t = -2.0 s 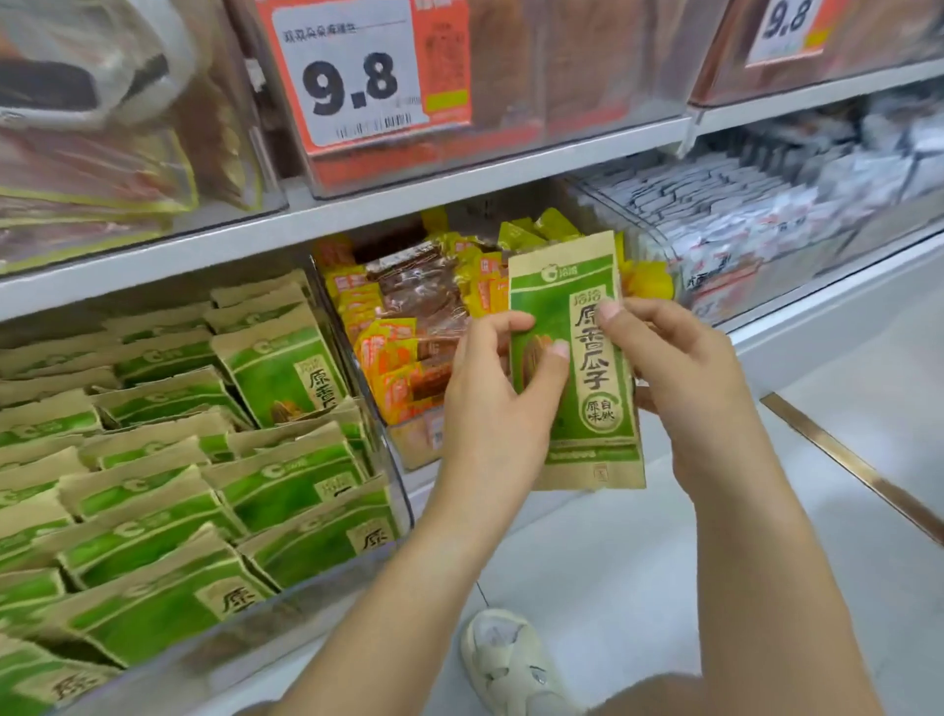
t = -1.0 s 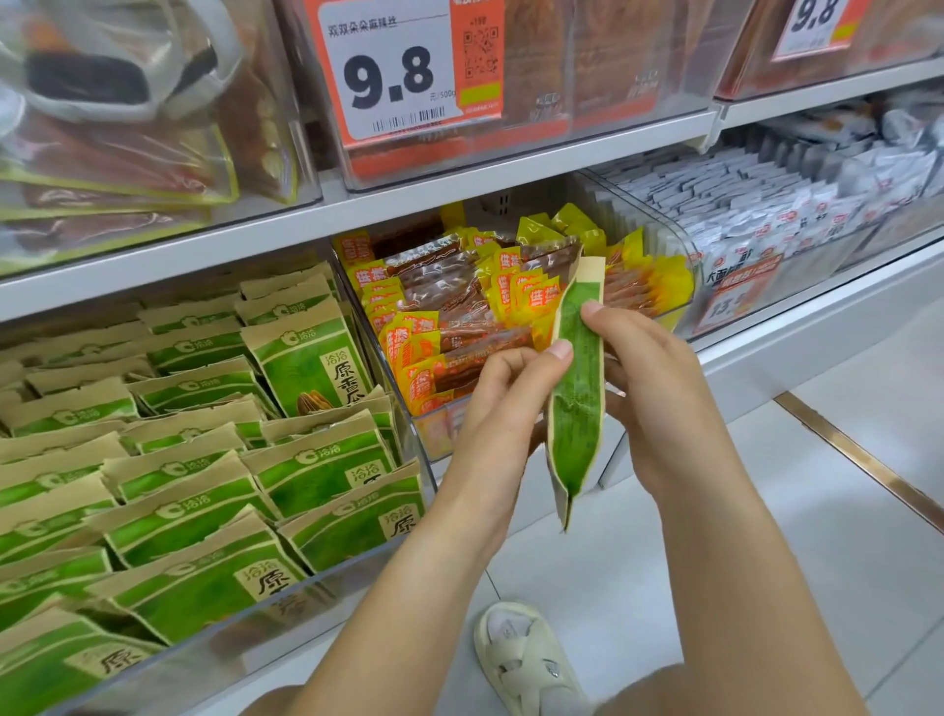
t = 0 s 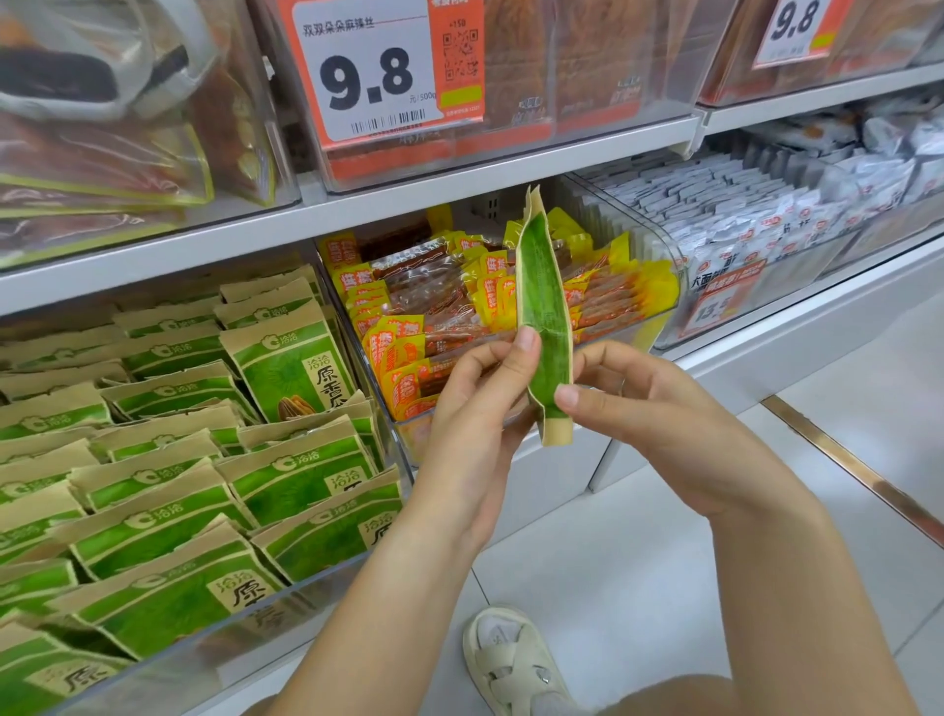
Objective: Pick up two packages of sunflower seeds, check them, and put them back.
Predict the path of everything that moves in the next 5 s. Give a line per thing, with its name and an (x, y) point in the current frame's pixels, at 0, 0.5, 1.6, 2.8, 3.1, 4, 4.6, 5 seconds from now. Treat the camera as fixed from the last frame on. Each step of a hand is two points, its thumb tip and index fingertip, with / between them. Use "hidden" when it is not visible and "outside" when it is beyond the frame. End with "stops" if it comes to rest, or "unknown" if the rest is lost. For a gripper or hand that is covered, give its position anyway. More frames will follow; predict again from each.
green sunflower seed packet: (544, 314) (527, 346) (531, 414) (546, 406) (575, 366) (522, 321) (519, 355) (476, 340)
left hand: (532, 337)/(543, 343) (507, 337)/(531, 330) (526, 333)/(511, 311) (563, 343)/(567, 332) (615, 394)/(560, 337) (540, 342)/(554, 326) (525, 351)/(541, 330) (503, 318)/(505, 309)
right hand: (555, 399)/(552, 393) (578, 340)/(593, 343) (570, 337)/(551, 354) (567, 327)/(564, 359) (615, 307)/(605, 326) (553, 366)/(558, 368) (575, 346)/(562, 323) (534, 302)/(518, 307)

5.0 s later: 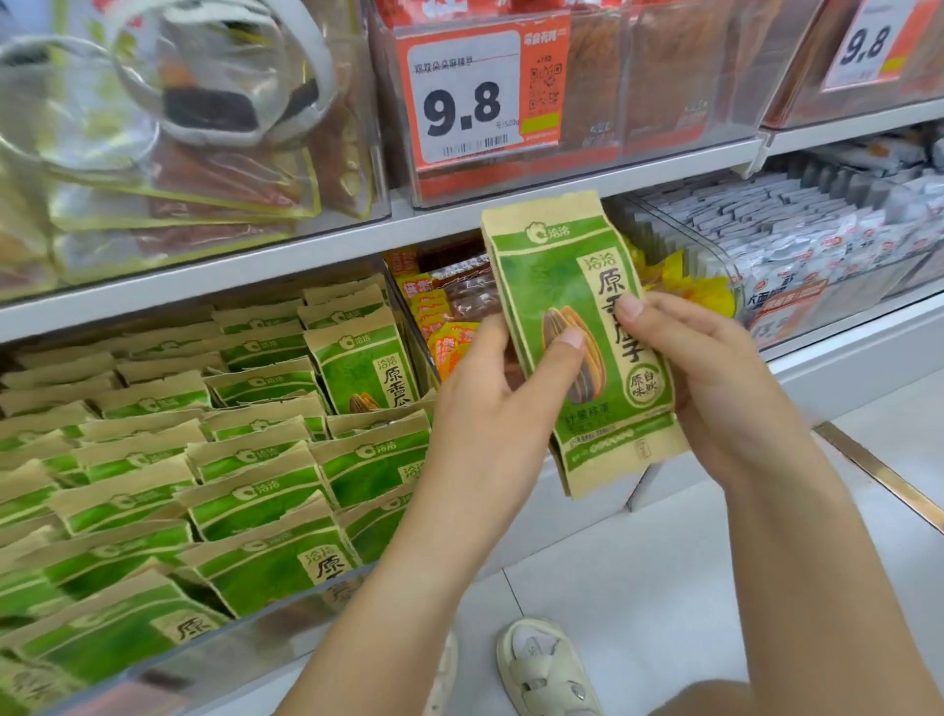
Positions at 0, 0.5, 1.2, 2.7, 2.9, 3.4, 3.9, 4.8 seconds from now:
green sunflower seed packet: (584, 340) (366, 257) (369, 383) (387, 380) stops
green sunflower seed packet: (381, 416) (381, 416) (381, 416) (385, 400) (378, 378) (479, 235) (619, 330) (644, 350)
left hand: (578, 326)/(578, 317) (352, 308)/(349, 259) (354, 371)/(353, 355) (372, 378)/(363, 396) (354, 332)/(355, 345) (431, 272)/(426, 228) (560, 314)/(567, 290) (664, 377)/(625, 366)
right hand: (607, 312)/(589, 317) (410, 293)/(404, 252) (401, 359)/(391, 353) (428, 417)/(413, 355) (418, 389)/(416, 323) (491, 281)/(488, 246) (643, 311)/(633, 310) (686, 295)/(644, 332)

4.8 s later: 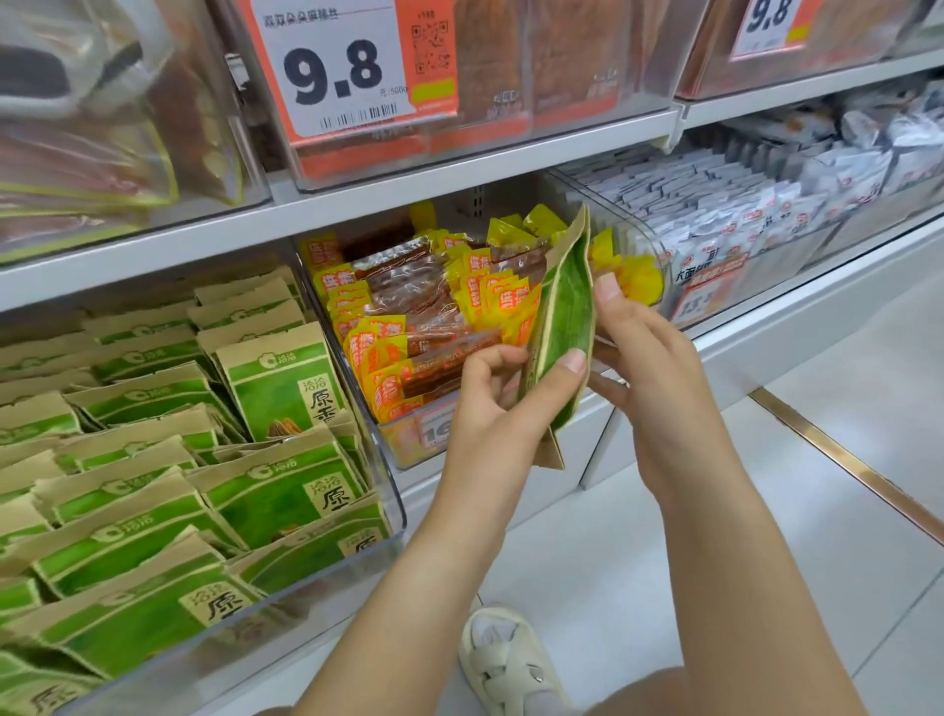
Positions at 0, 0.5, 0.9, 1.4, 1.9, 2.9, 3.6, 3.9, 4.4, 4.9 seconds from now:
green sunflower seed packet: (561, 337) (591, 354) (566, 329) (593, 305) (595, 315) (573, 357) (523, 410) (521, 414) (528, 415) (537, 412)
left hand: (579, 365)/(546, 354) (581, 395)/(582, 377) (554, 354)/(554, 359) (556, 375)/(547, 372) (558, 352)/(565, 370) (527, 396)/(541, 351) (510, 348)/(489, 366) (486, 348)/(491, 365) (524, 335)/(516, 363) (524, 343)/(525, 365)
right hand: (598, 276)/(564, 316) (626, 279)/(601, 301) (564, 291)/(561, 315) (601, 290)/(600, 289) (611, 291)/(604, 297) (608, 297)/(589, 319) (524, 351)/(534, 385) (511, 354)/(521, 380) (527, 349)/(514, 359) (538, 339)/(537, 373)

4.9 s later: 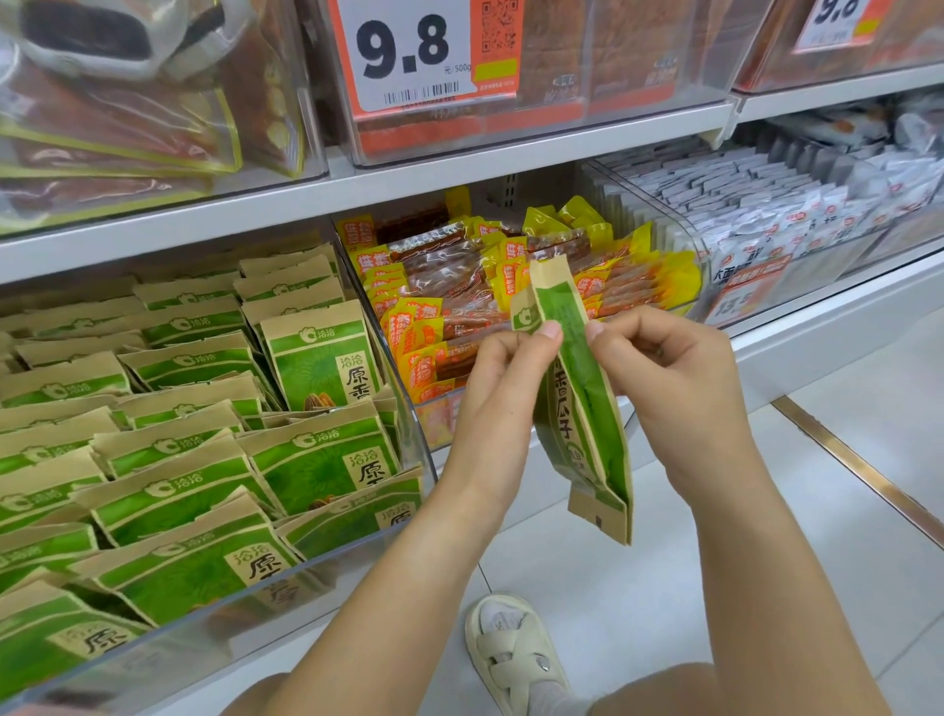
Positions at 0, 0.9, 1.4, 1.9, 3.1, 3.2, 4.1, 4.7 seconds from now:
green sunflower seed packet: (578, 399) (581, 321) (568, 325) (596, 330) (237, 276) (251, 306) (274, 368) (296, 381)
green sunflower seed packet: hidden hidden hidden hidden (296, 416) (296, 416) (327, 406) (471, 250)
left hand: (571, 329)/(565, 353) (589, 345)/(574, 357) (575, 347)/(569, 345) (570, 355)/(596, 329) (225, 335)/(224, 303) (246, 347)/(243, 312) (319, 411)/(314, 320) (292, 333)/(232, 228)
right hand: (582, 327)/(581, 360) (593, 395)/(575, 314) (574, 409)/(577, 307) (647, 324)/(597, 322) (314, 302)/(308, 258) (319, 318)/(315, 281) (367, 393)/(357, 396) (593, 191)/(586, 195)

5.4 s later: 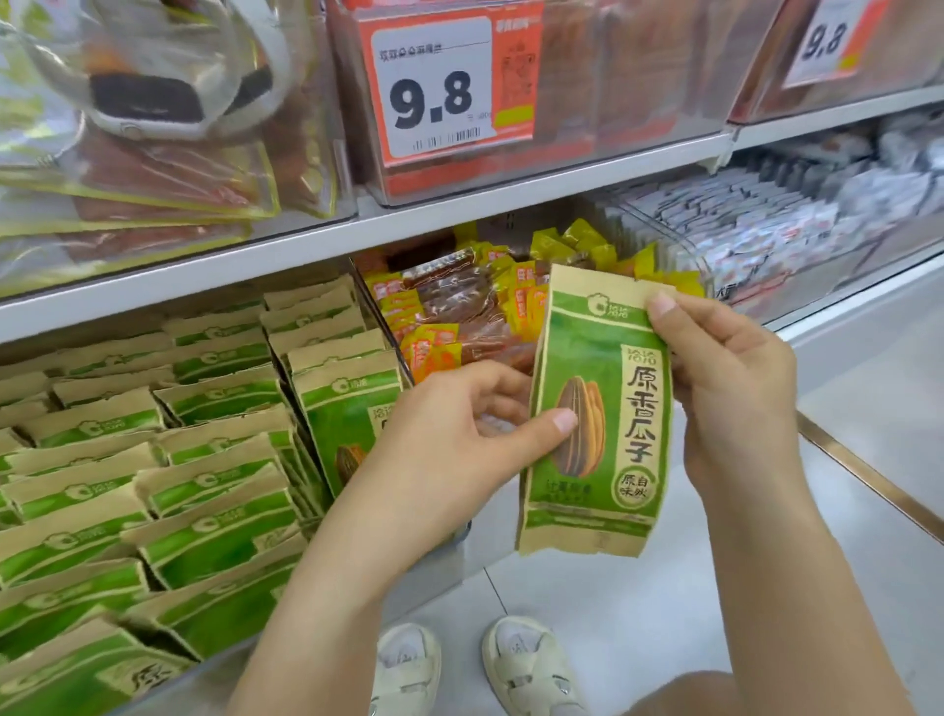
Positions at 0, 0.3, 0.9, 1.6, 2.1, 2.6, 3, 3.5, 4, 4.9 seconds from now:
green sunflower seed packet: (597, 410) (568, 364) (518, 319) (543, 377) (544, 369) (486, 309) (476, 312) (521, 361) (544, 394) (527, 399)
left hand: (592, 419)/(556, 401) (535, 373)/(527, 371) (486, 331)/(472, 285) (556, 358)/(531, 354) (560, 339)/(548, 355) (470, 305)/(486, 317) (441, 299)/(480, 303) (483, 341)/(515, 321) (556, 341)/(477, 249) (507, 327)/(464, 256)
right hand: (651, 301)/(637, 298) (634, 311)/(593, 324) (559, 378)/(549, 297) (552, 316)/(542, 322) (575, 314)/(545, 313) (512, 410)/(504, 315) (503, 404)/(512, 312) (575, 315)/(549, 292) (576, 321)/(572, 338) (550, 329)/(544, 340)

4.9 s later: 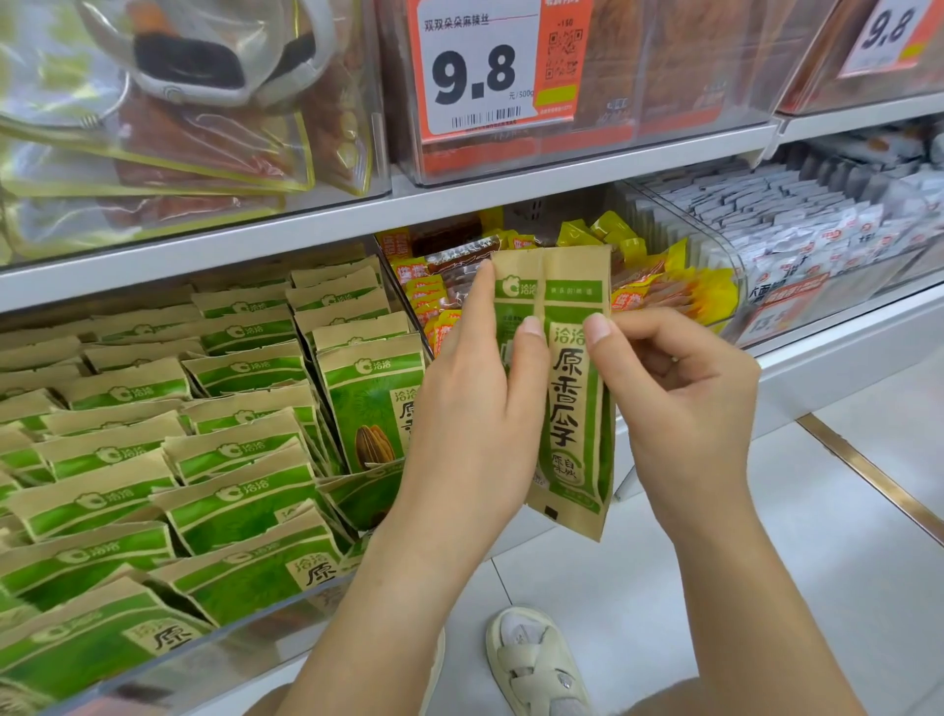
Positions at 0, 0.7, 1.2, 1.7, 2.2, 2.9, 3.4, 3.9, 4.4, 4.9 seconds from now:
green sunflower seed packet: (558, 387) (563, 382) (571, 368) (581, 275) (522, 266) (509, 260) (385, 226) (332, 328) (365, 430) (389, 416)
left hand: (540, 313)/(498, 239) (568, 300)/(554, 243) (647, 367)/(493, 228) (615, 393)/(566, 261) (537, 346)/(532, 266) (527, 297)/(546, 265) (390, 295)/(375, 242) (327, 366)/(323, 330) (335, 349)/(335, 359) (396, 443)/(389, 445)
right hand: (585, 316)/(578, 327) (574, 343)/(564, 320) (619, 316)/(599, 322) (648, 316)/(601, 264) (563, 366)/(543, 285) (560, 328)/(595, 277) (453, 307)/(448, 259) (401, 356)/(390, 320) (402, 363)/(398, 365) (404, 360)/(404, 359)

